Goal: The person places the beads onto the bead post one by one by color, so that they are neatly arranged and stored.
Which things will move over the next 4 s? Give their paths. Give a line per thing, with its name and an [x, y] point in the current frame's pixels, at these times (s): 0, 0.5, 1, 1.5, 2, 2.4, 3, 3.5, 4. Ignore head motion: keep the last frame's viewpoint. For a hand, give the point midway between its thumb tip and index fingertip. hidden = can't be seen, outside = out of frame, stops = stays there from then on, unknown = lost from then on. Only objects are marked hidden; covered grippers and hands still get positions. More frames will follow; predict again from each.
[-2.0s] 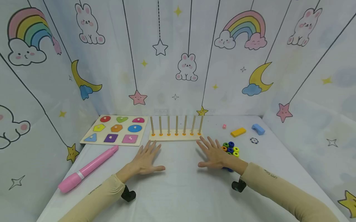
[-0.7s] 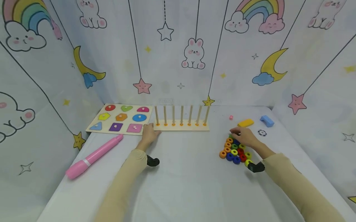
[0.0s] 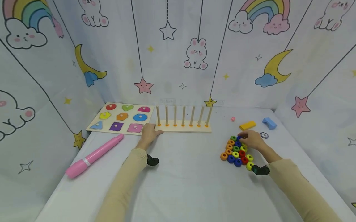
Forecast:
blue bead: [239, 138] [238, 133] [206, 100] [171, 100] [158, 104] [160, 124] stops
right hand: [240, 138] [239, 132] [207, 100] [172, 99] [158, 104] [161, 103] [206, 115] [242, 138] [238, 143]

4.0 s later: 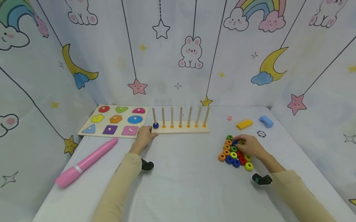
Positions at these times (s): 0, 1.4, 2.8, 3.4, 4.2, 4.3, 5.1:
blue bead: [235, 142] [172, 103] [156, 123] stops
blue bead: [229, 160] [229, 160] [229, 160] [229, 160] [229, 159] [229, 159] [223, 140]
right hand: [236, 143] [173, 101] [190, 110] [228, 145] [229, 158] [230, 159] [223, 140]

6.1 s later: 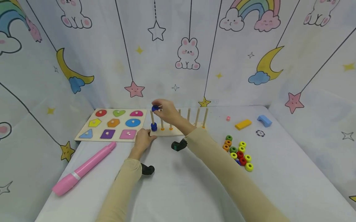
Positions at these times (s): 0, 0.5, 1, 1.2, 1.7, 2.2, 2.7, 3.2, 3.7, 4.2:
blue bead: [155, 109] [151, 116] [153, 122] stops
blue bead: [238, 162] [238, 162] [238, 162] [238, 162] [238, 162] [238, 162] [236, 163] [235, 163] [219, 143] [177, 119]
right hand: [154, 108] [150, 108] [171, 108] [186, 114] [220, 138] [237, 157] [237, 163] [235, 163] [218, 143] [177, 118]

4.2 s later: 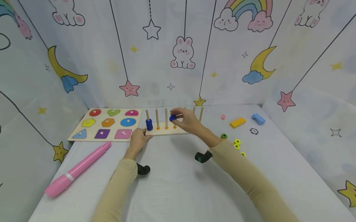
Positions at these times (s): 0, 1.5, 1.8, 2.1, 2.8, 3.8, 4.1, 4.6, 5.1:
blue bead: [173, 118] [148, 118] stops
green bead: [224, 136] [224, 136] [224, 136] [225, 136] [225, 136] [165, 111] [158, 108] [158, 128] [158, 128]
right hand: [173, 117] [173, 119] [200, 128] [218, 131] [225, 136] [165, 109] [157, 107] [161, 106] [194, 116]

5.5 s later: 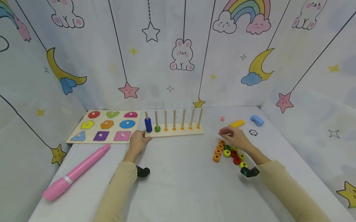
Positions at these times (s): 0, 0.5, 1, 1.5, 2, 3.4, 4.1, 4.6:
green bead: [228, 147] [228, 147] [227, 143] [194, 124] [161, 112] [157, 126] stops
orange bead: [222, 143] [222, 143] [222, 143] hidden hidden hidden [222, 143] [218, 135]
right hand: [221, 134] [229, 147] [227, 142] [194, 123] [162, 111] [194, 128] [222, 142] [218, 133]

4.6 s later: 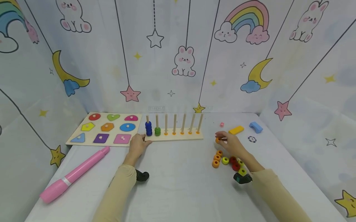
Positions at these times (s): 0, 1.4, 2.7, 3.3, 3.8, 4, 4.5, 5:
orange bead: [218, 140] [166, 114] [167, 133] stops
orange bead: [219, 153] hidden [220, 154] [218, 151] [197, 129] [183, 119] [168, 114] [167, 129]
right hand: [218, 138] [166, 111] [222, 153] [218, 149] [196, 128] [182, 118] [165, 112] [167, 112]

